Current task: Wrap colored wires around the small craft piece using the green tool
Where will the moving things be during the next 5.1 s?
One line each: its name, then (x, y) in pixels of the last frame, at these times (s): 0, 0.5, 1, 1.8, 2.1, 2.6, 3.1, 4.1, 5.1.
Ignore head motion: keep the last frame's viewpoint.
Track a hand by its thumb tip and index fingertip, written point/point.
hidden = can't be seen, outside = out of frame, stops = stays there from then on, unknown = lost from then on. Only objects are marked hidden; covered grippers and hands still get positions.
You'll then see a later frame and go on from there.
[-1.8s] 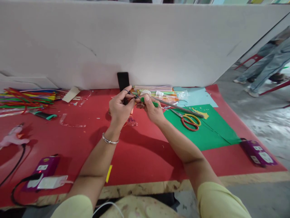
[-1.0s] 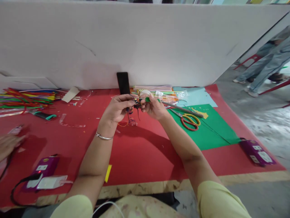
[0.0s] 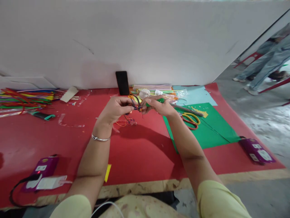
small craft piece with colored wires: (135, 104) (131, 102) (129, 102) (129, 104) (130, 102) (131, 102) (130, 98) (128, 102) (132, 103)
green-handled tool: (151, 104) (143, 111) (144, 110) (145, 104) (146, 103) (146, 103) (147, 98) (145, 105) (147, 101)
left hand: (135, 109)/(137, 105) (134, 101)/(133, 95) (132, 104)/(133, 99) (134, 102)/(134, 95) (134, 100)/(132, 90) (136, 97)/(133, 90) (137, 98)/(134, 89) (130, 101)/(130, 90) (134, 102)/(134, 91)
right hand: (145, 99)/(142, 107) (134, 108)/(133, 106) (137, 110)/(134, 109) (140, 99)/(133, 103) (141, 102)/(136, 104) (144, 99)/(136, 105) (149, 89)/(139, 100) (138, 107)/(135, 104) (145, 93)/(136, 98)

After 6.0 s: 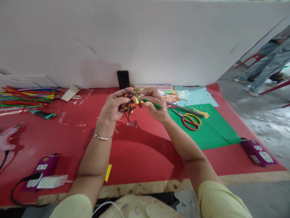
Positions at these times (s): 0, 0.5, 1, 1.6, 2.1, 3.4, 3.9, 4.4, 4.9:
left hand: (131, 100)/(133, 91) (134, 101)/(135, 88) (132, 101)/(132, 86) (128, 104)/(132, 91) (137, 102)/(136, 91) (134, 97)/(133, 92) (135, 95)/(133, 94) (134, 95)/(129, 95) (134, 95)/(130, 97)
right hand: (145, 104)/(138, 101) (149, 90)/(136, 94) (148, 98)/(137, 98) (144, 107)/(139, 104) (147, 90)/(138, 97) (148, 90)/(142, 99) stops

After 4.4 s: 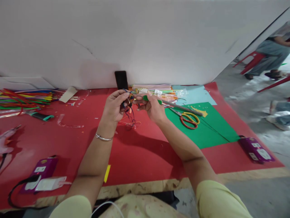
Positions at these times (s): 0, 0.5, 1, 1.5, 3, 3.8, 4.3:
left hand: (131, 95)/(127, 95) (131, 95)/(127, 97) (130, 94)/(127, 96) (131, 95)/(127, 96) (134, 101)/(132, 94) (132, 96)/(128, 91) (132, 96)/(127, 90)
right hand: (147, 88)/(140, 99) (146, 89)/(138, 99) (148, 88)/(139, 100) (147, 88)/(138, 99) (145, 89)/(136, 95) (146, 89)/(141, 95) (145, 92)/(136, 95)

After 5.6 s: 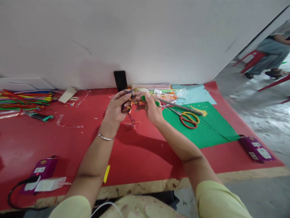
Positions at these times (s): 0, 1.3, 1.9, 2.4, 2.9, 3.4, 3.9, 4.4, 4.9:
small craft piece with colored wires: (129, 102) (131, 100) (132, 103) (133, 106) (131, 99) (132, 99) (132, 99) (132, 98) (133, 105)
left hand: (133, 95)/(129, 92) (133, 95)/(133, 93) (132, 102)/(131, 95) (134, 107)/(137, 100) (133, 99)/(132, 90) (134, 100)/(132, 91) (133, 101)/(133, 91) (134, 100)/(132, 89) (134, 106)/(136, 97)
right hand: (147, 90)/(135, 95) (145, 95)/(136, 98) (152, 86)/(138, 99) (143, 89)/(140, 103) (143, 89)/(137, 98) (146, 93)/(136, 99) (145, 90)/(136, 99) (144, 92)/(136, 100) (144, 89)/(138, 101)

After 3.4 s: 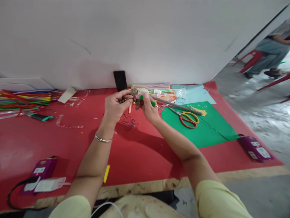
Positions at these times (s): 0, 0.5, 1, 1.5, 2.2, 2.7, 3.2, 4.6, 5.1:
small craft piece with colored wires: (132, 99) (132, 98) (132, 98) (132, 105) (135, 107) (129, 101) (129, 102) (129, 98) (130, 99)
green-handled tool: (145, 100) (145, 100) (145, 100) (145, 100) (148, 105) (143, 109) (142, 109) (142, 100) (142, 99)
left hand: (133, 100)/(132, 91) (133, 101)/(132, 90) (133, 100)/(131, 89) (134, 106)/(136, 97) (136, 112)/(139, 105) (130, 103)/(132, 96) (131, 103)/(131, 96) (132, 96)/(127, 84) (133, 98)/(129, 87)
right hand: (145, 92)/(135, 99) (145, 90)/(135, 98) (144, 92)/(135, 100) (143, 89)/(138, 101) (144, 100)/(141, 108) (135, 105)/(132, 105) (134, 111)/(133, 106) (147, 90)/(135, 99) (149, 87)/(137, 100)

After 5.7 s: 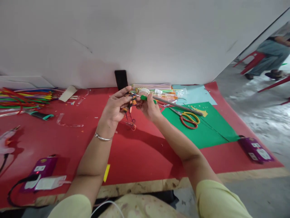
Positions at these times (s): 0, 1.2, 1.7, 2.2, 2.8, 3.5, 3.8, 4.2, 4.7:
right hand: (150, 90)/(137, 98) (145, 86)/(139, 99) (148, 94)/(138, 101) (147, 95)/(135, 101) (141, 105)/(136, 104) (142, 93)/(132, 100) (144, 93)/(134, 102) (143, 91)/(136, 101) (142, 88)/(138, 100)

